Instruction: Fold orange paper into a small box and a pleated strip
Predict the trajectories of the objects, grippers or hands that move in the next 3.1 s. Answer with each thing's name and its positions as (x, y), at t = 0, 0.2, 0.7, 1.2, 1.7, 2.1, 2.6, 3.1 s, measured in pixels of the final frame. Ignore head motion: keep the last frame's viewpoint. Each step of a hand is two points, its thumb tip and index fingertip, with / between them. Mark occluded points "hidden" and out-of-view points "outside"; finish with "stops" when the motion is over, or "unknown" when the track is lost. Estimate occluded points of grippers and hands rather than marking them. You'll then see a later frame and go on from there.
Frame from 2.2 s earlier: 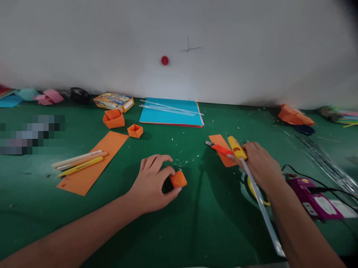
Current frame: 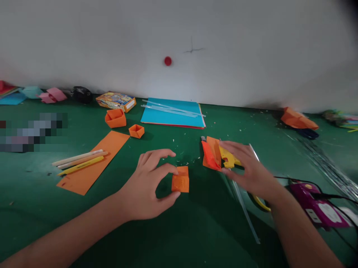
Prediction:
folded orange paper strip: (181, 180) (187, 186) (192, 185) (198, 177) (198, 177) (197, 182) (203, 179) (189, 163)
small orange paper box: (136, 131) (136, 131) (136, 131) (136, 131) (136, 131) (136, 130) (146, 138) (171, 166)
left hand: (174, 189)/(176, 176) (177, 197)/(179, 180) (187, 195)/(187, 177) (185, 184)/(184, 156) (139, 130)/(134, 122) (141, 132)/(123, 117) (151, 144)/(148, 130) (175, 180)/(175, 149)
right hand: (222, 169)/(218, 145) (195, 198)/(188, 173) (193, 185)/(188, 186) (199, 174)/(195, 169) (200, 174)/(198, 173) (200, 176)/(197, 175) (203, 173)/(199, 174) (201, 166)/(192, 164)

